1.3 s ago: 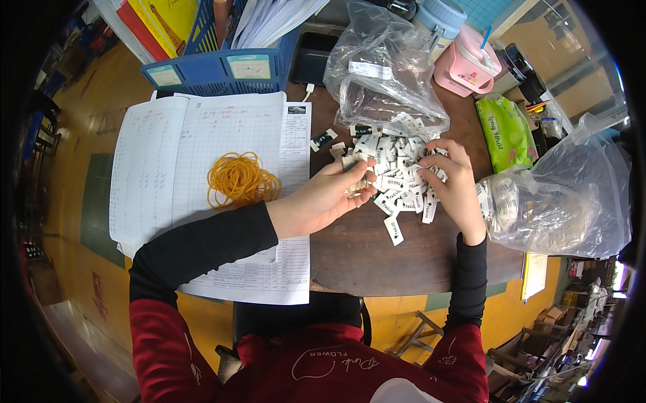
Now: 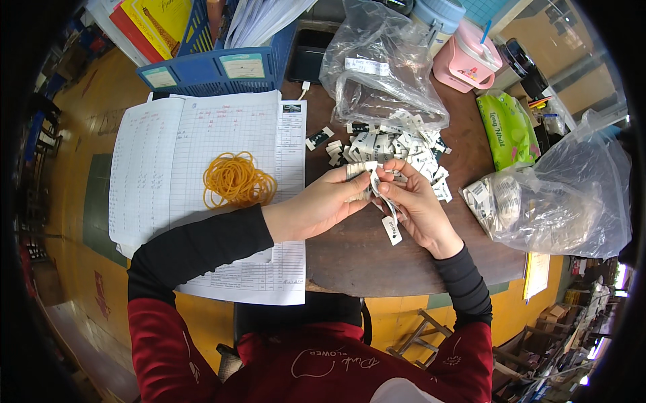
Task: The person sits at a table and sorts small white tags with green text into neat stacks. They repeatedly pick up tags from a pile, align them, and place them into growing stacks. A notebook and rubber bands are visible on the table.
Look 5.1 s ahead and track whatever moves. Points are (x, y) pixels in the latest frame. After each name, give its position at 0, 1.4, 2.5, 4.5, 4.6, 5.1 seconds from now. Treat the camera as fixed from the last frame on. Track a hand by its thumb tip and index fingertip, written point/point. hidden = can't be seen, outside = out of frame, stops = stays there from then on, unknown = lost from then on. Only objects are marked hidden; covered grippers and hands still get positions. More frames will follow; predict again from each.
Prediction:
small bunch of white tags: hidden hidden hidden (415, 169) (423, 171) (381, 178)
left hand: (367, 170)/(385, 169) (358, 162)/(372, 167) (374, 182)/(387, 183) (368, 177)/(380, 174) (368, 175)/(380, 171) (373, 175)/(387, 168)
right hand: (383, 183)/(385, 166) (388, 184)/(392, 161) (375, 196)/(381, 180) (425, 177)/(425, 165) (421, 177)/(419, 167) (388, 180)/(391, 169)

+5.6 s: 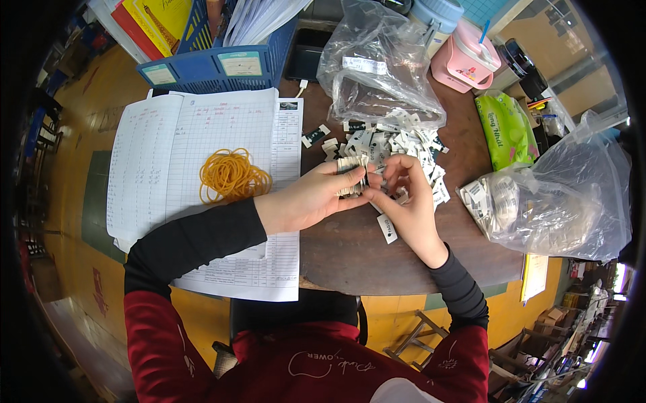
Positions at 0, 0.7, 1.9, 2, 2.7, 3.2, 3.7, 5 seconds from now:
stack of white tags: (352, 176) (357, 186) (354, 185) (354, 184) (353, 178) (358, 182) (359, 188) (353, 182)
small bunch of white tags: hidden hidden hidden hidden (430, 151) (382, 188) (377, 184) (373, 191)
left hand: (363, 169)/(377, 170) (374, 190)/(381, 180) (361, 165)/(378, 178) (361, 163)/(378, 176) (365, 173)/(376, 171) (372, 180)/(386, 172) (372, 181)/(386, 178) (369, 175)/(381, 172)
right hand: (370, 190)/(386, 166) (362, 210)/(373, 151) (414, 166)/(414, 143) (420, 164)/(417, 144) (437, 161)/(436, 150) (387, 182)/(386, 173) (379, 187)/(384, 161) (362, 214)/(374, 162)

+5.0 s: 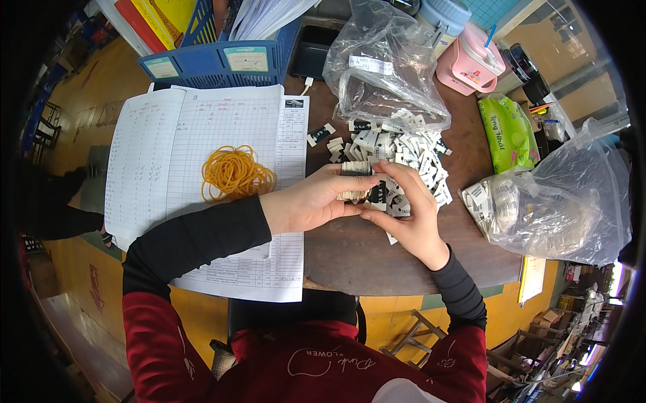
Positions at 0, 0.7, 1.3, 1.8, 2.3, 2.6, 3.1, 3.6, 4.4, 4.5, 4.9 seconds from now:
stack of white tags: (358, 182) (361, 190) (359, 192) (361, 189) (359, 189) (361, 187) (361, 188) (361, 190) (363, 199) stops
left hand: (374, 175)/(386, 172) (376, 186)/(387, 186) (379, 189)/(387, 190) (378, 186)/(388, 184) (376, 183)/(386, 182) (376, 177)/(389, 175) (377, 179)/(388, 179) (378, 183)/(389, 183) (381, 195)/(391, 195) stops
right hand: (366, 215)/(380, 162) (389, 188)/(395, 158) (373, 214)/(380, 153) (368, 214)/(381, 153) (368, 213)/(385, 150) (372, 211)/(392, 149) (391, 199)/(398, 146) (391, 194)/(393, 158) (388, 199)/(385, 167) (386, 203)/(387, 161) (364, 227)/(384, 164)

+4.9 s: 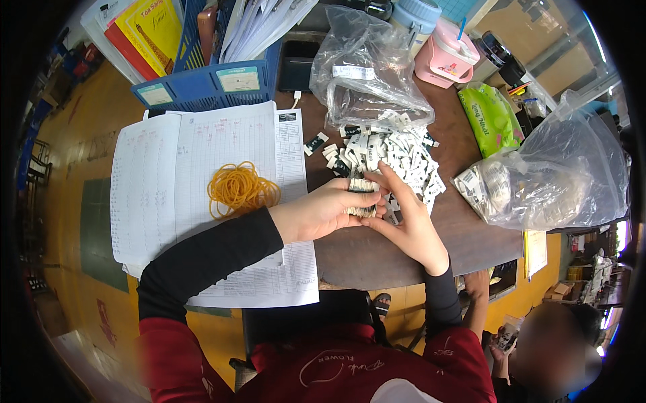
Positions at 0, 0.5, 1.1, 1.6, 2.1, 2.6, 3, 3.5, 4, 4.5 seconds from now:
stack of white tags: (362, 198) (360, 200) (360, 200) (354, 192) (353, 190) (354, 187) (355, 184) (352, 177) (358, 192) (364, 199)
small bunch of white tags: hidden hidden hidden hidden (407, 149) (419, 143) (407, 159) (374, 157) (382, 173) (396, 174)
left hand: (378, 192)/(385, 192) (379, 198)/(385, 195) (376, 200)/(384, 192) (369, 183)/(376, 184) (372, 182)/(377, 183) (370, 177)/(379, 181) (370, 171)/(381, 175) (364, 161)/(376, 158) (376, 186)/(387, 180) (381, 197)/(391, 191)
right hand: (366, 225)/(378, 164) (366, 228)/(377, 165) (390, 202)/(407, 152) (409, 166)/(415, 143) (409, 157)/(412, 144) (421, 154)/(423, 146) (411, 166)/(413, 157) (384, 187)/(376, 170) (398, 165)/(394, 146) (402, 165)/(407, 142)

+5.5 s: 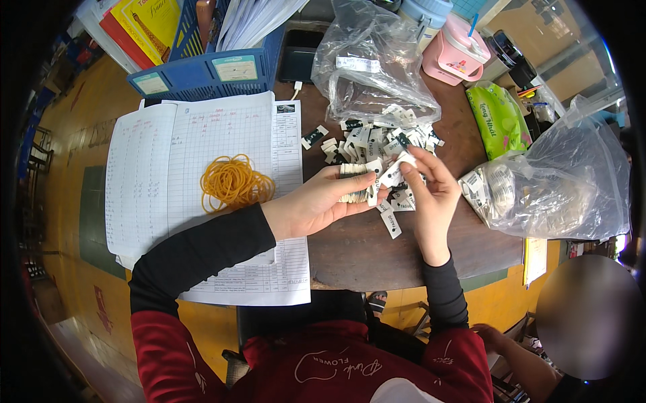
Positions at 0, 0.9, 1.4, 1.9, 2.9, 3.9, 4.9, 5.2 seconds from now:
stack of white tags: (356, 183) (359, 188) (358, 187) (356, 184) (346, 170) (355, 176) (345, 189) (337, 184)
small bunch of white tags: (397, 169) (377, 187) hidden hidden hidden hidden hidden hidden
left hand: (371, 172)/(382, 174) (372, 173)/(383, 176) (372, 180)/(382, 180) (371, 173)/(380, 173) (356, 154)/(369, 153) (369, 168)/(378, 164) (356, 181)/(364, 175) (336, 171)/(346, 166)
right hand: (402, 168)/(408, 147) (361, 213)/(376, 142) (360, 213)/(371, 145) (362, 207)/(371, 147) (370, 196)/(374, 193) (367, 196)/(386, 149) (349, 210)/(363, 148) (342, 211)/(352, 148)

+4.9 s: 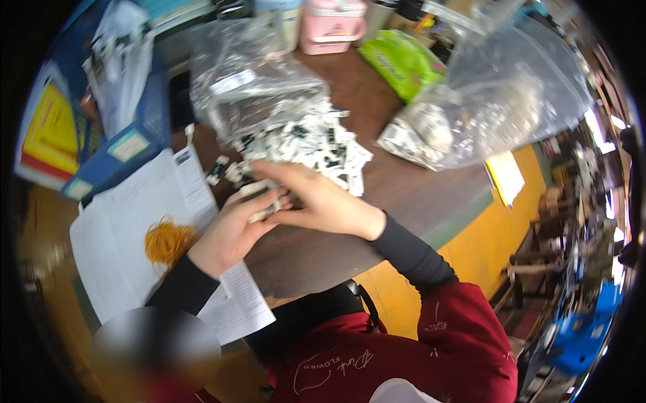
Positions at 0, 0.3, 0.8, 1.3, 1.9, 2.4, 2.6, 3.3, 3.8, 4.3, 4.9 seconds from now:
stack of white tags: (262, 200) (256, 199) (253, 202) (305, 214) (316, 203) (314, 201) (313, 200) (311, 197) (303, 215) (267, 191) (312, 264)
left hand: (269, 188)/(279, 178) (253, 186)/(263, 177) (252, 191)/(259, 176) (318, 219)/(324, 209) (323, 219)/(341, 182) (325, 214)/(346, 183) (312, 198)/(334, 165) (320, 205)/(339, 168) (303, 240)/(326, 194) (285, 221)/(285, 165) (319, 279)/(302, 199)
right hand: (275, 218)/(255, 158) (269, 222)/(246, 163) (264, 235)/(234, 172) (314, 217)/(290, 191) unknown

